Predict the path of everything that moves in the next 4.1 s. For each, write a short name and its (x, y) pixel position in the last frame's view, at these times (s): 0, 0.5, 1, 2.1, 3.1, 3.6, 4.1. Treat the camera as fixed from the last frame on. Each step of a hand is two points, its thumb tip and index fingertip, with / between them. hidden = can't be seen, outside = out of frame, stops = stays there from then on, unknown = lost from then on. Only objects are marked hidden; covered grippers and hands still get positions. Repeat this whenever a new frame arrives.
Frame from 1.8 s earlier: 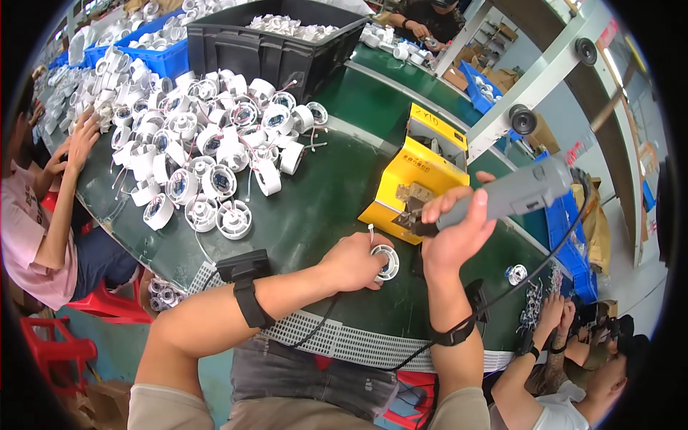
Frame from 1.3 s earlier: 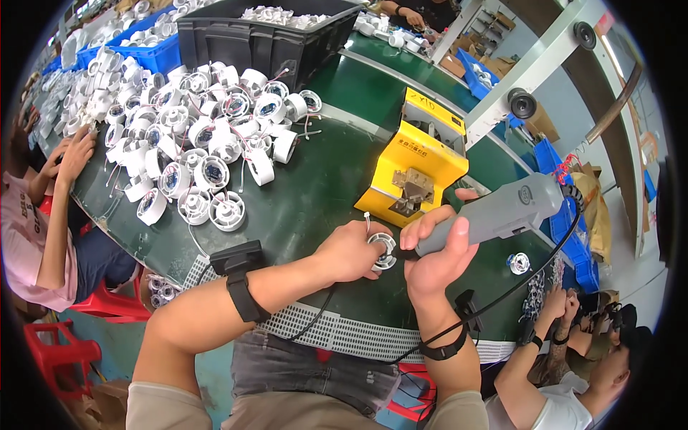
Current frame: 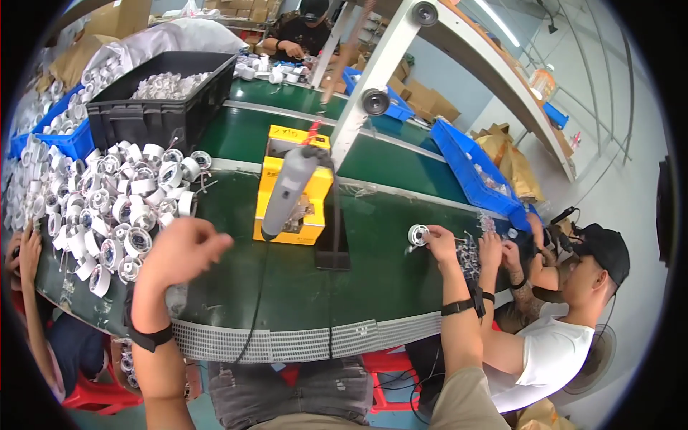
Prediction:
grey electric screwdriver: (287, 191) (287, 191) (287, 191) (287, 191) (326, 183) (360, 167) (362, 184)
round white plastic housing with wired circuit board: (418, 235) (303, 274) (296, 259) (304, 271) (293, 281) (295, 277) (294, 274)
left hand: (223, 245)/(212, 252) (299, 257)/(315, 260) (286, 258)/(301, 234) (304, 280)/(314, 249) (296, 277)/(300, 265) (294, 277)/(300, 268) (295, 271)/(299, 265)
right hand: (424, 236)/(425, 231) (315, 278)/(313, 250) (331, 267)/(331, 254) (310, 283)/(317, 273) (283, 220)/(306, 176) (331, 171)/(345, 144) (337, 190)/(348, 164)

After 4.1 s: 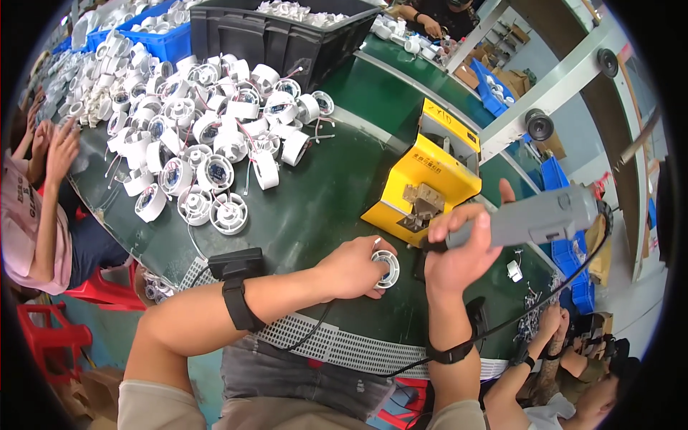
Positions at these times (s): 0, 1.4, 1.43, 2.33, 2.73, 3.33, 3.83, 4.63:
grey electric screwdriver: (521, 220) (497, 253) (496, 252) (460, 191) stops
round white plastic housing with wired circuit board: (383, 269) (383, 265) (382, 264) (259, 127) stops
round white plastic housing with wired circuit board: (514, 271) hidden hidden (508, 267) (422, 269) (403, 260) (408, 262) (410, 280)
left hand: (386, 267)/(390, 259) (386, 261)/(391, 256) (386, 261)/(391, 255) (368, 236)/(357, 231) (410, 299)/(438, 239) (403, 270)/(427, 232) (406, 258)/(427, 229) (414, 273)/(430, 235)
right hand: (486, 210)/(499, 182) (456, 255)/(465, 216) (451, 257)/(462, 217) (501, 279)/(513, 268) (408, 285)/(434, 278) (429, 283)/(435, 273) (420, 285)/(429, 267) (404, 285)/(424, 260)

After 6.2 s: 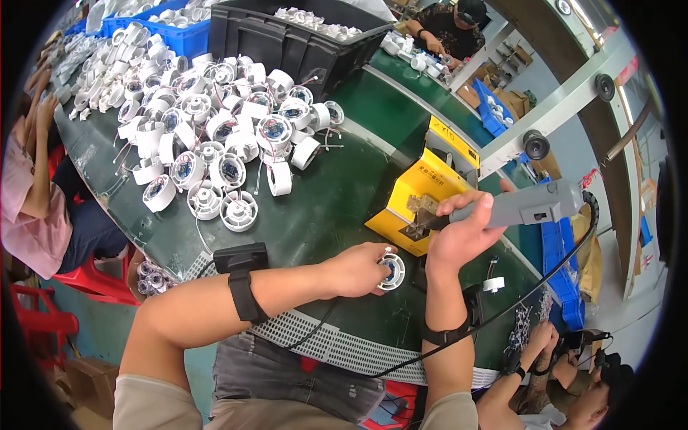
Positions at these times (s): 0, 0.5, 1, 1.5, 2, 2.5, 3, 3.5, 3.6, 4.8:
grey electric screwdriver: (518, 206) (507, 249) (494, 247) (490, 245) (479, 256) (458, 207) stops
round white plastic housing with wired circuit board: (388, 271) (385, 263) (385, 264) (385, 260) (345, 187) (340, 172) stops
round white plastic housing with wired circuit board: (493, 284) (493, 284) (493, 284) (493, 284) (493, 284) (485, 278) (469, 282) (442, 283) (415, 294) (411, 275)
left hand: (388, 272)/(394, 256) (385, 262)/(389, 251) (386, 263)/(393, 257) (387, 261)/(393, 255) (346, 203)/(350, 164) (353, 275)/(347, 267) (388, 309)/(388, 299) (406, 288)/(402, 280) (415, 275)/(414, 274) (410, 272)/(433, 249)
right hand: (487, 193)/(500, 178) (479, 243)/(483, 215) (467, 242)/(471, 215) (466, 242)/(466, 216) (479, 281)/(487, 241) (485, 295)/(494, 279) (474, 285)/(493, 281) (430, 298)/(452, 279) (407, 307)/(431, 286) (411, 288)/(422, 277)

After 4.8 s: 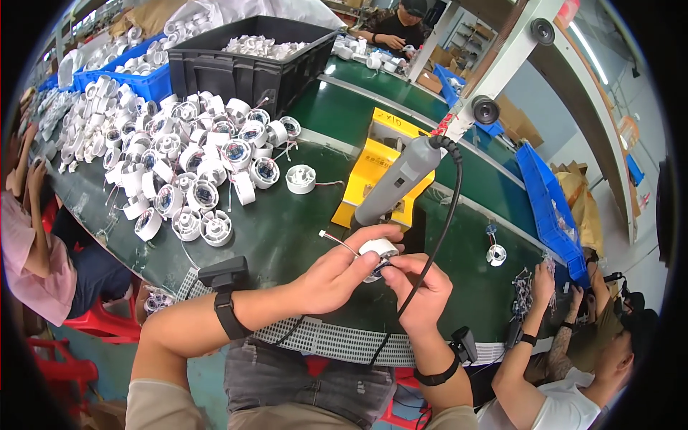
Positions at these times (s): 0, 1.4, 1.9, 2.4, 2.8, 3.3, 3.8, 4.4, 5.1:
grey electric screwdriver: (397, 181) (469, 170) (464, 164) (455, 211) (445, 209) (439, 212) (400, 176) stops
round white plastic housing with wired circuit board: (377, 258) (364, 260) (360, 260) (360, 257) (358, 256) (351, 254) (300, 184) (293, 153) (293, 153)
round white plastic housing with wired circuit board: (496, 255) (496, 255) (496, 255) (496, 255) (496, 255) (496, 255) (492, 254) (395, 254) (373, 254)
left hand: (372, 254)/(394, 230) (365, 255)/(369, 247) (358, 256)/(363, 248) (358, 253)/(363, 246) (357, 254)/(362, 246) (356, 253)/(360, 244) (314, 200)/(309, 179) (382, 286)/(394, 224) (361, 266)/(388, 229)
right hand: (381, 271)/(390, 259) (453, 167)/(461, 144) (443, 161)/(443, 147) (439, 211)/(429, 187) (425, 211)/(418, 189) (412, 223)/(413, 194) (484, 258)/(498, 246) (368, 273)/(397, 251) (400, 268)/(407, 259)

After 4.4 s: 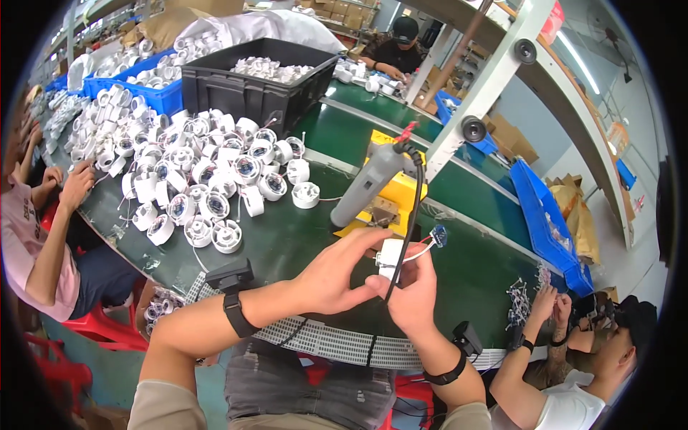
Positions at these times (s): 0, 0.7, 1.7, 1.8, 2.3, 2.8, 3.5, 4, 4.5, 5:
grey electric screwdriver: (368, 183) (368, 183) (368, 183) (368, 183) (368, 183) (395, 189) (451, 179) (434, 212) (420, 211) (424, 221)
round white plastic housing with wired circuit board: (391, 258) (370, 260) (380, 266) (379, 267) (380, 270) (362, 269) (360, 266) (358, 263) (357, 264) (337, 242)
left hand: (380, 290)/(390, 232) (360, 272)/(385, 238) (372, 267)/(391, 239) (371, 268)/(390, 240) (376, 269)/(392, 235) (367, 268)/(372, 254) unknown
right hand: (367, 278)/(393, 258) (396, 275)/(403, 267) (390, 277)/(393, 266) (387, 278)/(390, 267) (383, 275)/(400, 256) (374, 226)/(401, 193) (432, 181)/(441, 164) (424, 221)/(427, 199) (408, 224)/(413, 203) (422, 244)/(423, 212)

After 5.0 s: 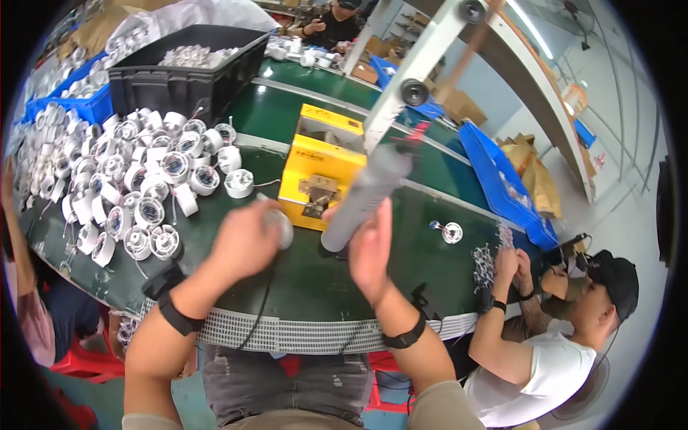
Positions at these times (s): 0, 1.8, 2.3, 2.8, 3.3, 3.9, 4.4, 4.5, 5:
grey electric screwdriver: (365, 197) (315, 164) (315, 164) (315, 164) (315, 164) (315, 164) (371, 152) (370, 149) (368, 143)
round white plastic housing with wired circuit board: (278, 228) (214, 170) stops
round white plastic housing with wired circuit board: (451, 232) (320, 244) (325, 253) (326, 249) (326, 253) (320, 256) (317, 254) stops
left hand: (273, 227)/(272, 213) (306, 252)/(330, 213) (311, 238)/(334, 227) (313, 238)/(334, 220) (320, 255)/(336, 222) (322, 254)/(326, 235) (312, 250)/(316, 241) stops
right hand: (368, 221)/(367, 185) (349, 251)/(364, 229) (345, 261)/(352, 253) (347, 256)/(348, 238) (334, 262)/(341, 247) (335, 245)/(341, 221) (349, 166)/(384, 132) (354, 157)/(387, 128) (352, 150)/(374, 130)

